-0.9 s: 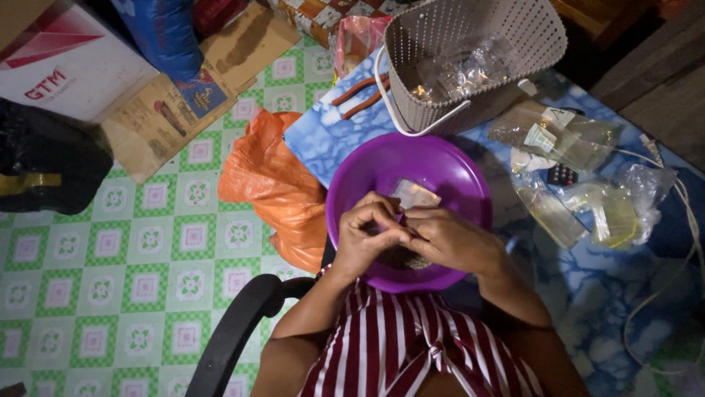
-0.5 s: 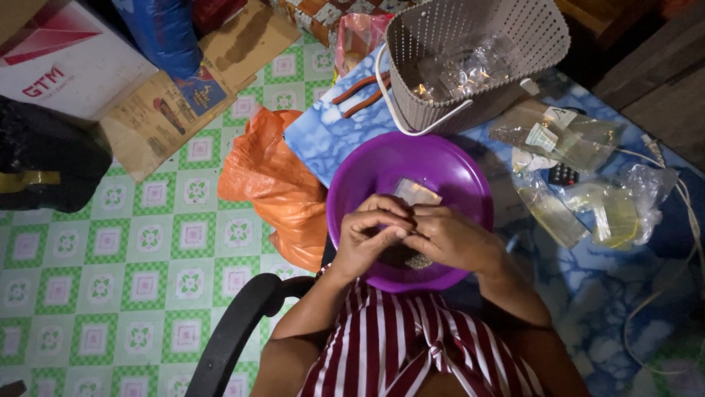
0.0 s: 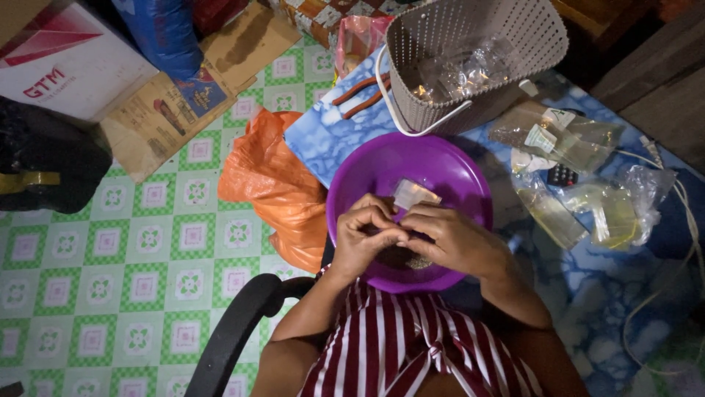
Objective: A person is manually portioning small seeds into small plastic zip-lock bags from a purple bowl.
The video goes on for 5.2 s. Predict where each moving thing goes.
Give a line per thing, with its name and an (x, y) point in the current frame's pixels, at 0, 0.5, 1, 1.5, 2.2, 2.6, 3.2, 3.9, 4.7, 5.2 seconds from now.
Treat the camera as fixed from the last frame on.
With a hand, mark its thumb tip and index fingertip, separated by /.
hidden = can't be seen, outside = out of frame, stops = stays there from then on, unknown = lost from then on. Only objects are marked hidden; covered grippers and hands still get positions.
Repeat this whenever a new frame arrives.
left hand: (408, 235)/(395, 231) (404, 227)/(408, 215) (410, 232)/(397, 228) (414, 246)/(396, 232) (409, 233)/(397, 230) (411, 232)/(396, 228) (411, 231)/(391, 208) (413, 233)/(398, 206) (411, 233)/(398, 206) (417, 244)/(403, 211)
right hand: (401, 242)/(403, 239) (407, 225)/(410, 230) (406, 237)/(401, 227) (410, 229)/(402, 228) (414, 234)/(409, 221) (413, 237)/(400, 227) (413, 238)/(398, 223) (416, 239)/(400, 224) (415, 242)/(401, 232) (411, 238)/(402, 239)

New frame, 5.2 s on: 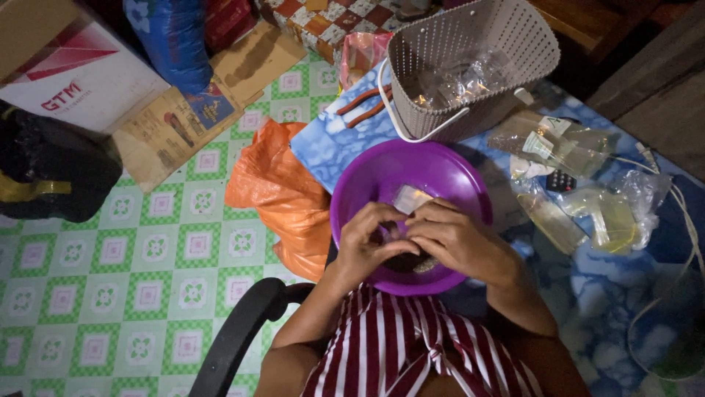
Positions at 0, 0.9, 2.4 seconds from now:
small clear zip-lock bag: (393, 230) (388, 208) (380, 208)
left hand: (418, 246)/(404, 214) (380, 209)/(378, 180) (371, 192)/(381, 182)
right hand: (412, 241)/(403, 242) (396, 203)/(389, 199) (383, 225)/(380, 197)

